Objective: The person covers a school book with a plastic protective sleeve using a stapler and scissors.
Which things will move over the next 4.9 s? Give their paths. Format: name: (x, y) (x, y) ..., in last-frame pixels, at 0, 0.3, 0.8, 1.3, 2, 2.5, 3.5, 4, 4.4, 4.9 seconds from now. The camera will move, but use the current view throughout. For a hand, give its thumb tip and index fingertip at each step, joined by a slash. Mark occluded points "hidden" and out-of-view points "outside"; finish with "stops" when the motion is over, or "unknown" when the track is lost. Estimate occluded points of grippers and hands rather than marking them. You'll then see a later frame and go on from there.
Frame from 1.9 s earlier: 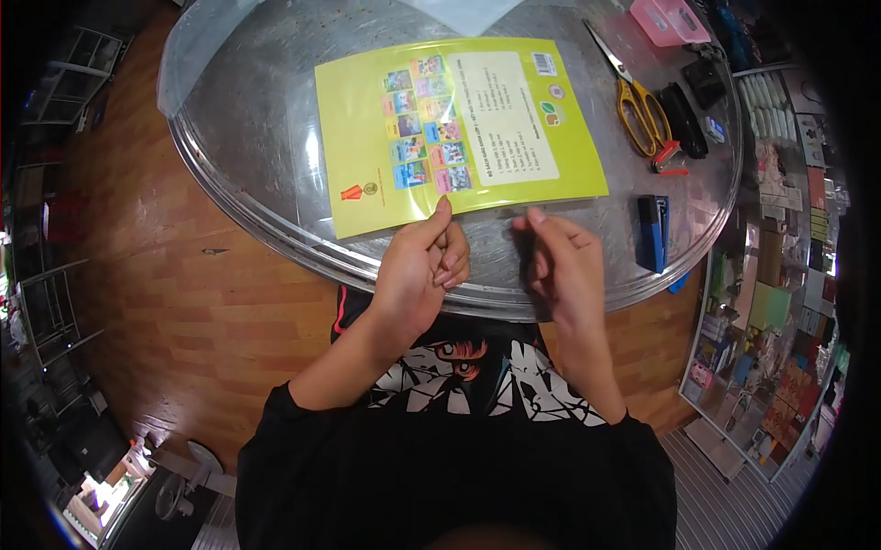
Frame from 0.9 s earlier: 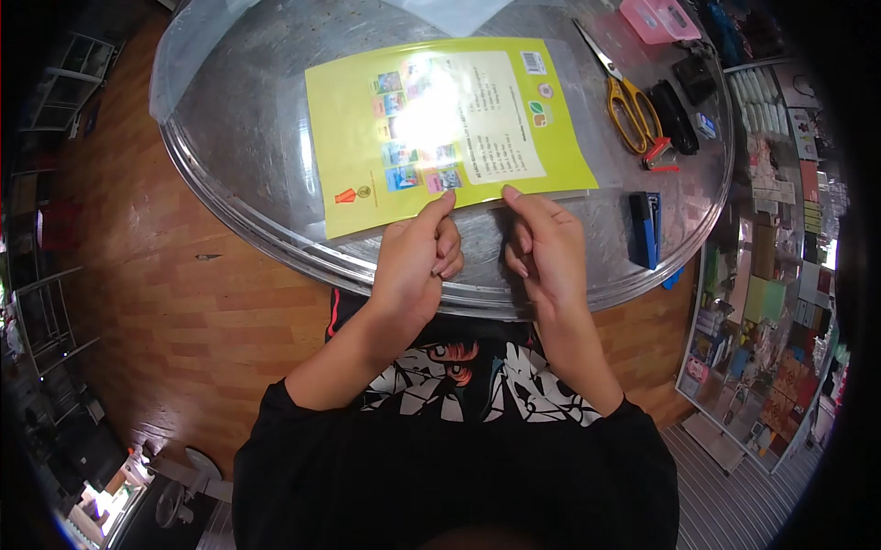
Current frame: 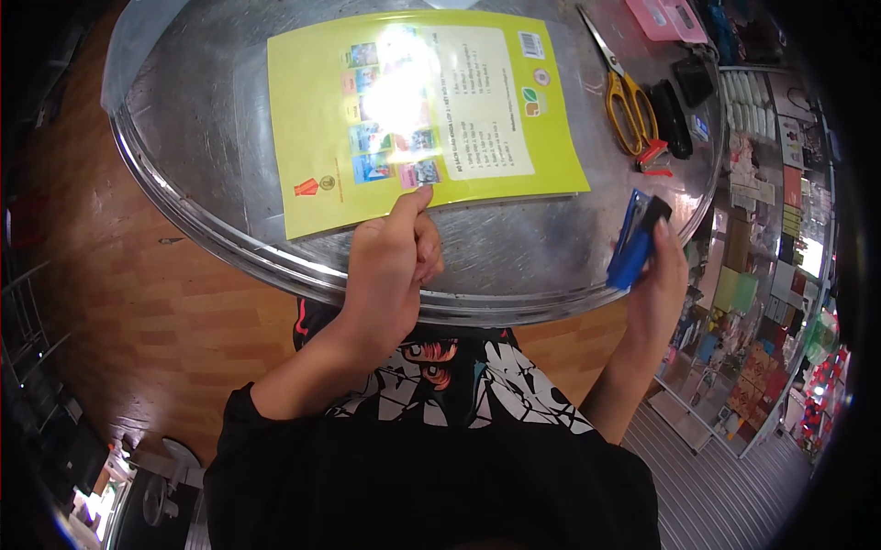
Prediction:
green school book in clear plastic cover: (429, 107) (413, 105) (405, 111) (406, 123) (397, 108) (423, 108) (404, 131) (403, 171) (397, 171) (379, 164)
blue stapler: (636, 241) (496, 262) (488, 225) (487, 224) (529, 254) (644, 220) (626, 210) stops
left hand: (423, 190)/(410, 244) (420, 190)/(419, 235) (420, 174)/(436, 211) (428, 184)/(445, 198) (419, 183)/(434, 224) (436, 265)/(420, 202) (363, 281)/(282, 240) (284, 249)/(272, 210) (254, 185)/(262, 165) (250, 95)/(269, 97)
right hand: (657, 220)/(642, 211) (507, 219)/(489, 215) (484, 179)/(462, 200) (472, 173)/(456, 197) (513, 203)/(497, 204) (630, 216)/(654, 203) (496, 221)/(505, 171) (449, 296)/(463, 239) (517, 219)/(526, 181) (488, 263)/(493, 222)

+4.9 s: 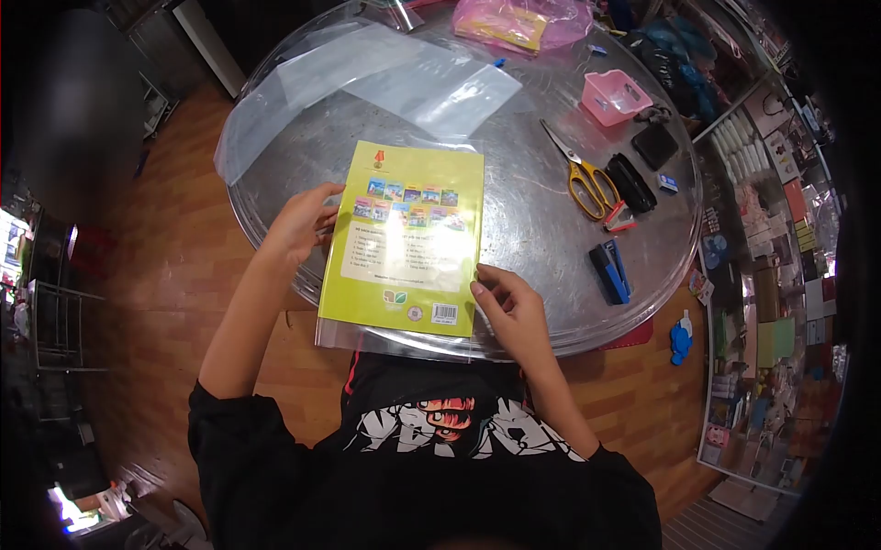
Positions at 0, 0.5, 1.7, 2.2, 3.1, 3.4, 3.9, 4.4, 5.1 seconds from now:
green school book in clear plastic cover: (407, 231) (405, 236) outside (159, 17) (154, 14) (167, 4) (159, 9) (155, 5) (152, 5)
yellow-handled scissors: (578, 168) (578, 168) (578, 146) (542, 16) outside outside stops
left hand: (340, 186)/(348, 193) (365, 218)/(371, 212) (140, 62)/(143, 55) (125, 90)/(130, 79) (126, 92)/(131, 75) (134, 79)/(137, 63) stops
right hand: (476, 291)/(482, 270) (550, 217)/(555, 212) (595, 162)/(604, 152) (532, 65)/(509, 43) (405, 66)/(422, 9) (416, 56)/(431, 2) (413, 66)/outside (420, 54)/outside (405, 63)/outside

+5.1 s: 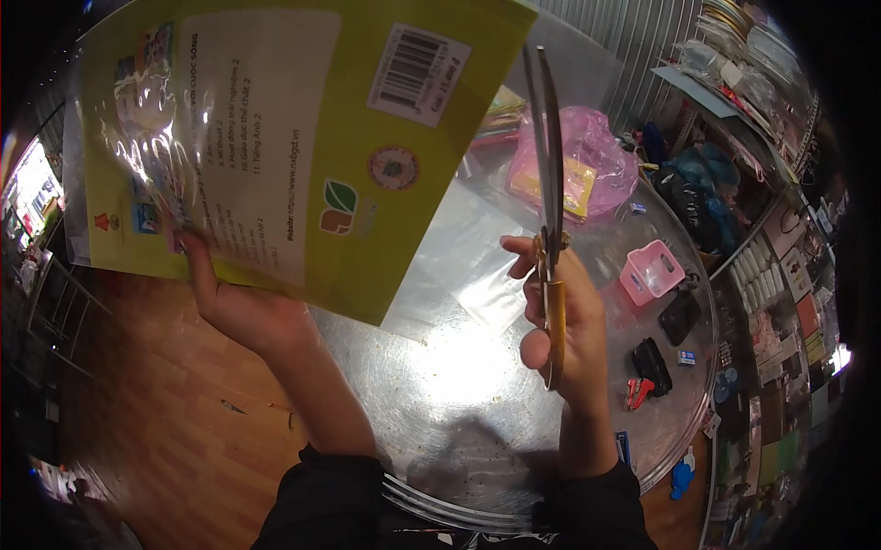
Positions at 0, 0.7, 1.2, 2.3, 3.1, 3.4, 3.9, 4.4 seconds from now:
green school book in clear plastic cover: (207, 126) (207, 129) (207, 128) (221, 125) (213, 130) (207, 130) (214, 133) (254, 117)
yellow-handled scissors: (551, 247) (555, 245) (557, 245) (560, 243) (565, 235) (564, 235) (561, 221) (566, 225)
left hand: (182, 240)/(188, 202) (182, 240)/(192, 200) (183, 242)/(192, 201) (186, 238)/(192, 200) (182, 243)/(187, 207) (176, 244)/(175, 210) (192, 241)/(195, 204) (215, 219)/(230, 184)
right hand: (489, 366)/(521, 245) (507, 363)/(517, 255) (496, 351)/(519, 255) (509, 339)/(530, 289) (523, 314)/(546, 298) (523, 308)/(547, 295) (523, 288)/(546, 272) (515, 299)/(542, 246)

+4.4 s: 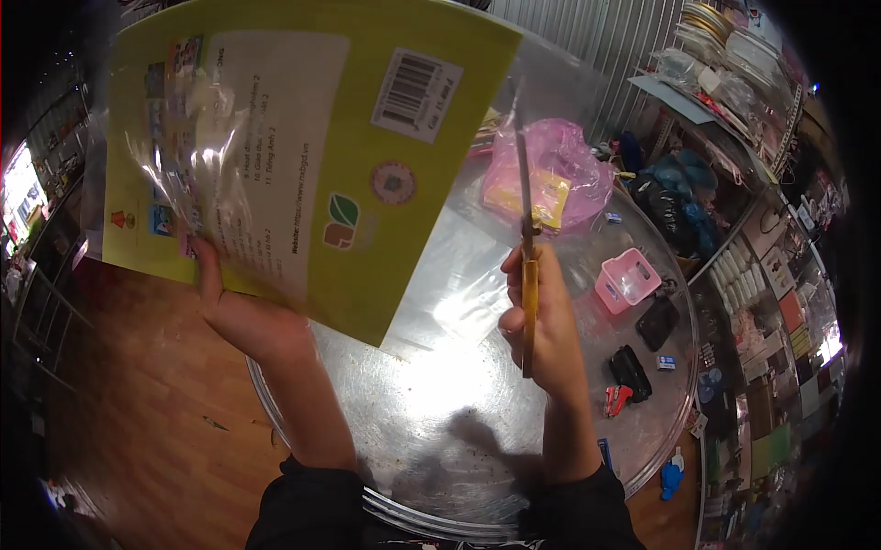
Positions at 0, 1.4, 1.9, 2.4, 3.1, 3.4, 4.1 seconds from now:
green school book in clear plastic cover: (227, 140) (212, 143) (209, 141) (202, 141) (215, 138) (217, 137) (223, 137)
yellow-handled scissors: (529, 241) (549, 250) (551, 258) (549, 261) (552, 261) (554, 262) (557, 256)
right hand: (477, 315)/(507, 261) (481, 347)/(519, 258) (498, 318)/(525, 280) (490, 327)/(523, 285) (486, 327)/(525, 281) (491, 322)/(527, 284) (502, 308)/(533, 285)

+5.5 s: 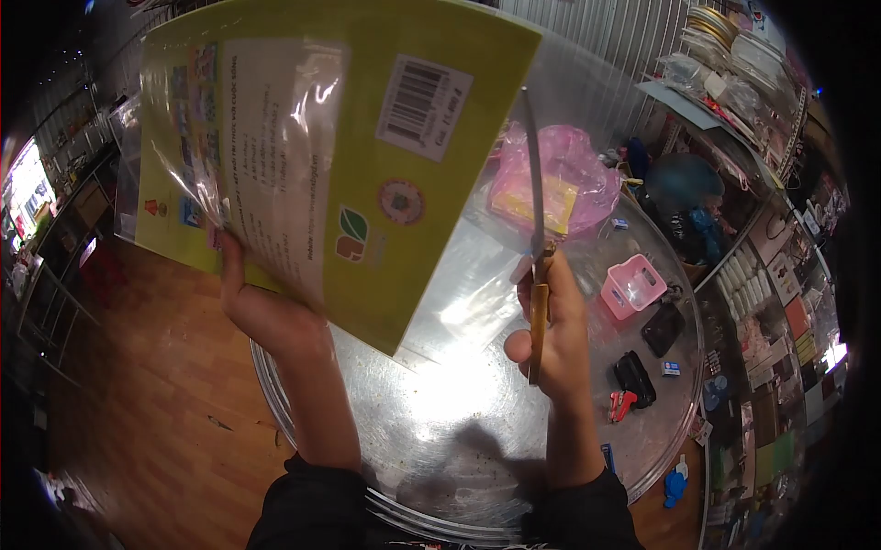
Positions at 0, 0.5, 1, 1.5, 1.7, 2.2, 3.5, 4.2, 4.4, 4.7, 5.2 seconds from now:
green school book in clear plastic cover: (242, 144) (266, 140) (330, 138) (346, 143) (352, 142) (366, 139) (394, 154) (360, 150) (342, 147) (347, 157) (344, 178)
yellow-handled scissors: (538, 261) (571, 268) (595, 269) (591, 268) (595, 268) (596, 296) (631, 271) (626, 270) (621, 266) (619, 282) (625, 274)
left hand: (217, 235)/(235, 202) (239, 231)/(259, 199) (294, 229)/(313, 198) (308, 229)/(326, 201) (314, 228)/(333, 200) (330, 236)/(348, 207) (329, 218)/(347, 199) (285, 204)/(307, 184) (266, 206)/(285, 186) (277, 205)/(299, 185) (265, 208)/(284, 186)
right hand: (481, 353)/(518, 262) (497, 370)/(538, 268) (520, 355)/(565, 260) (500, 333)/(562, 265) (511, 322)/(568, 267) (516, 301)/(565, 286) (578, 261)/(622, 263) (592, 255)/(636, 251) (595, 258)/(630, 256) (578, 268)/(621, 272) (604, 267)/(630, 264)

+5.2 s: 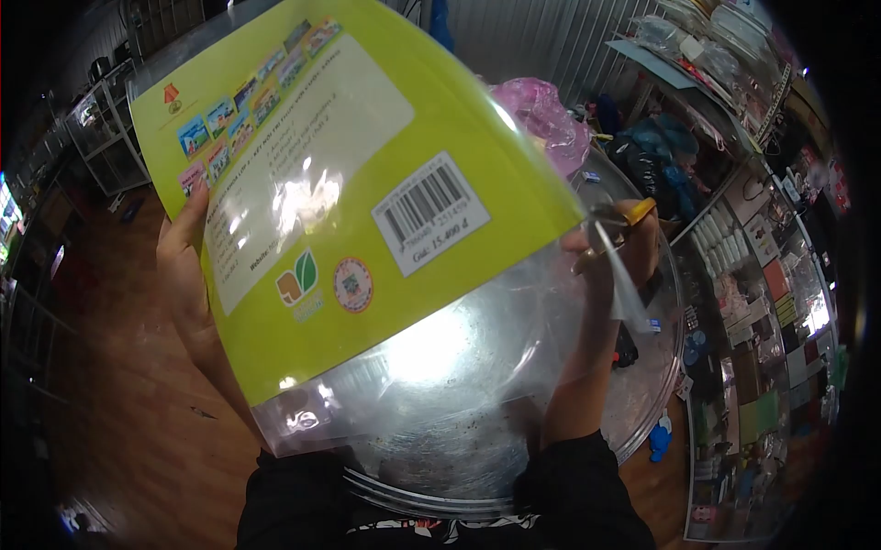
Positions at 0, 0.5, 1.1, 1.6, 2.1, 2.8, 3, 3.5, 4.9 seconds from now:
green school book in clear plastic cover: (282, 137) (268, 153) (232, 147) (234, 185) (335, 312) (383, 333) (384, 339) (394, 338) (449, 331)
yellow-handled scissors: (606, 227) (592, 232) (583, 231) (629, 196) (529, 448) (522, 487) (519, 495) (521, 499) (496, 490)
left hand: (197, 181)/(219, 155) (181, 190)/(201, 164) (157, 202)/(185, 176) (151, 211)/(177, 189) (308, 213)/(253, 219) (312, 259)/(277, 262) (309, 266)/(278, 267) (307, 274)/(282, 273) (298, 298)/(289, 292)
right hand: (581, 218)/(611, 215) (572, 214)/(595, 216) (563, 223)/(600, 210) (611, 239)/(582, 188) (550, 474)/(526, 474) (531, 534)/(531, 510) (524, 543)/(527, 514) (527, 549)/(526, 516) (516, 526)/(505, 510)

